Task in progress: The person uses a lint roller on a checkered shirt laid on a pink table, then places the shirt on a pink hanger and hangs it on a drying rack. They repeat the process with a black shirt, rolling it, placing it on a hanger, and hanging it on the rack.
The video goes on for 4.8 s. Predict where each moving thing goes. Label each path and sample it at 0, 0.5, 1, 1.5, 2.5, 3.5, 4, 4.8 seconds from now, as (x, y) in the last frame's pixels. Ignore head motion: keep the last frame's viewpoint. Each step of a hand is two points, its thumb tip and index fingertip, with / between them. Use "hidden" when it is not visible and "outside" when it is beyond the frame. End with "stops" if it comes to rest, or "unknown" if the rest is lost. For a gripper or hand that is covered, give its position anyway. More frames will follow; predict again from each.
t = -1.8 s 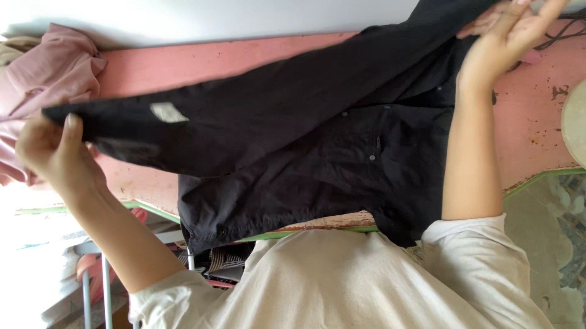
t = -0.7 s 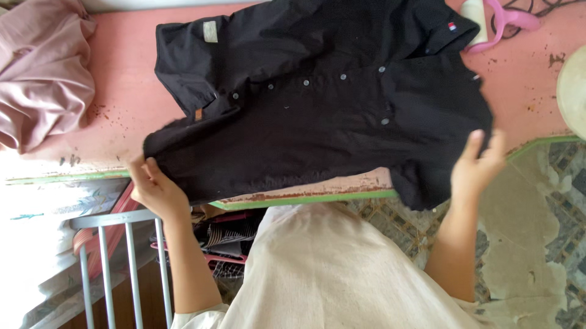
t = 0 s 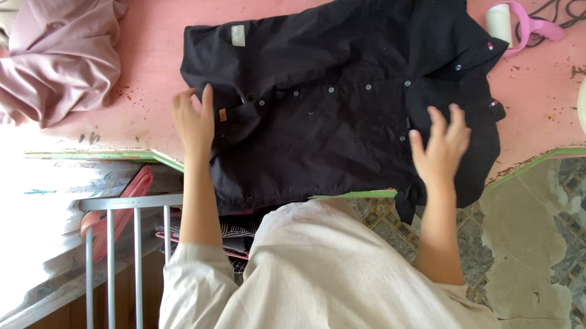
black button-up shirt: (339, 105) (338, 102) (335, 102) (330, 101) (321, 103) (334, 92) (331, 98) (335, 100)
left hand: (209, 90)/(195, 89) (222, 85)/(210, 89) (171, 68)/(168, 78) (169, 74)/(162, 78) (291, 136)/(290, 120) (316, 121)/(303, 119) (291, 100)/(289, 112) (232, 125)/(243, 138)
right hand: (415, 135)/(435, 112) (401, 131)/(415, 111) unknown

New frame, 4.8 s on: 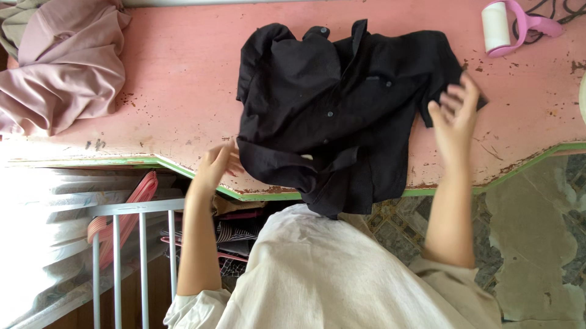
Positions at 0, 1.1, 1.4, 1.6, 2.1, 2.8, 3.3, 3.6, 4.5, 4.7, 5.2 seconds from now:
black button-up shirt: (334, 114) (336, 132) (331, 136) (329, 131) (331, 131) (329, 132) (330, 131) (330, 130) (329, 133) (329, 131) (332, 123)
left hand: (231, 144)/(242, 155) (217, 134)/(220, 121) (313, 108)/(313, 79) (297, 87)/(288, 60) (332, 73)/(328, 69) (328, 70)/(326, 72) (327, 72)/(326, 74) (317, 80)/(328, 70) (284, 97)/(275, 95) (299, 114)/(297, 89) (318, 146)/(298, 105)
right hand: (435, 103)/(460, 80) (417, 133)/(441, 110) (367, 84)/(375, 56) (369, 72)/(383, 42) (336, 74)/(338, 72) (333, 72)/(336, 74) (333, 75)/(334, 74) (330, 68)/(336, 72) (365, 79)/(370, 81) (358, 91)/(378, 58) (361, 133)/(383, 103)

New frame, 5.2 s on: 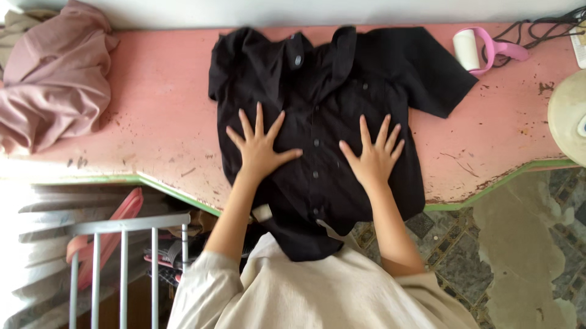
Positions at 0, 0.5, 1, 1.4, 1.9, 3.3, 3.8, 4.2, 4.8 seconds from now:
black button-up shirt: (317, 133) (333, 135) stops
pink plastic hanger: hidden hidden outside outside outside outside outside outside (359, 247)
left hand: (301, 156)/(282, 116) (276, 207)/(250, 193) (245, 316)/(223, 315) outside outside outside outside outside (239, 323)/(229, 315)
right hand: (342, 145)/(363, 117) (349, 162)/(365, 137) (282, 246)/(279, 228) outside outside outside outside outside (375, 280)/(379, 271)

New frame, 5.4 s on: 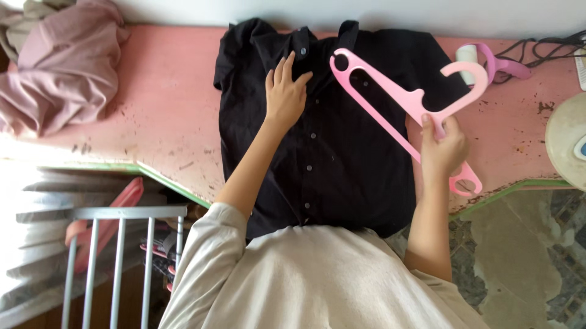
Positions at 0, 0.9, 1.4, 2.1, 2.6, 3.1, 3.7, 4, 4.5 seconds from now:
black button-up shirt: (316, 133) (323, 142) (322, 148) (318, 145) (325, 151) (316, 138) (323, 137) stops
pink plastic hanger: (409, 110) (385, 75) (368, 65) (331, 42) (329, 68) (328, 33) (323, 37) stops
left hand: (304, 87)/(309, 70) (353, 83)/(351, 77) (314, 77)/(302, 72) (276, 62)/(268, 56) (265, 77)/(259, 73) (267, 33)/(258, 42) (309, 80)/(302, 76) (315, 89)/(311, 88) (314, 86)/(310, 87)
right hand: (425, 115)/(433, 124) (385, 70)/(394, 68) (369, 68)/(411, 45) (418, 64)/(410, 76) (468, 55)/(453, 62) (377, 44)/(389, 24) (334, 101)/(344, 94) (336, 93)/(341, 94) (326, 78)/(329, 80)

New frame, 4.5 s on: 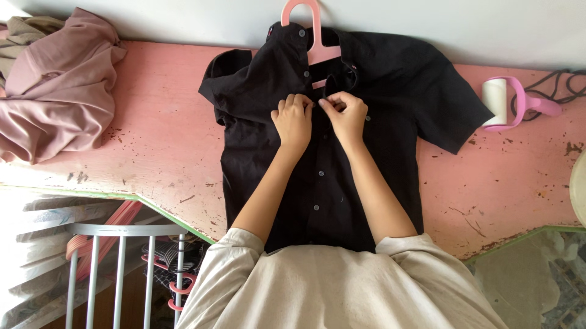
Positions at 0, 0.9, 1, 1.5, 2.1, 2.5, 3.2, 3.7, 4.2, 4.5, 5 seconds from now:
left hand: (310, 105)/(306, 106) (314, 107)/(312, 108) (314, 107)/(313, 107) (315, 109)/(314, 108) (314, 112)/(315, 108) (317, 111)/(311, 113) (314, 111)/(310, 113) (309, 89)/(311, 74) (297, 88)/(288, 95) (301, 88)/(293, 89) (311, 85)/(310, 86)
right hand: (322, 99)/(325, 100) (321, 105)/(321, 105) (319, 108)/(320, 106) (322, 112)/(321, 111) (319, 114)/(321, 113) (316, 116)/(319, 117) (320, 114)/(316, 114) (316, 92)/(322, 96) (319, 91)/(322, 100) (331, 88)/(334, 85) (330, 79)/(330, 83)

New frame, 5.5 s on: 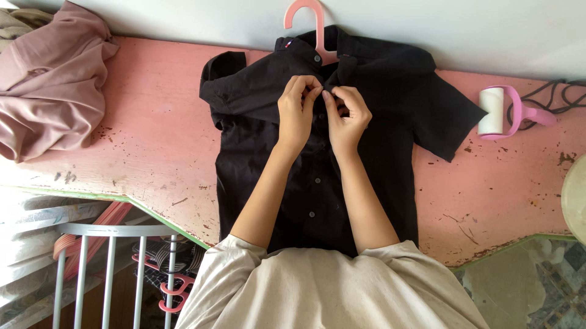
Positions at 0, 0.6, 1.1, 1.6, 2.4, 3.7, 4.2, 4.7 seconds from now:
black button-up shirt: (317, 149) (317, 149) (318, 148) (318, 149) (323, 149) (321, 238) (324, 275) outside
pink plastic hanger: (325, 55) (325, 55) (325, 55) (325, 55) (325, 55) (328, 143) (296, 223) outside
left hand: (318, 87)/(316, 85) (313, 88)/(313, 87) (321, 91)/(317, 88) (309, 91)/(312, 95) (263, 91)/(243, 93) (237, 261)/(224, 235) (232, 285)/(217, 281) outside
right hand: (325, 90)/(328, 90) (327, 94)/(323, 92) (322, 94)/(325, 90) (318, 94)/(318, 94) (373, 85)/(372, 83) (347, 135)/(352, 132) (297, 226)/(315, 215) outside

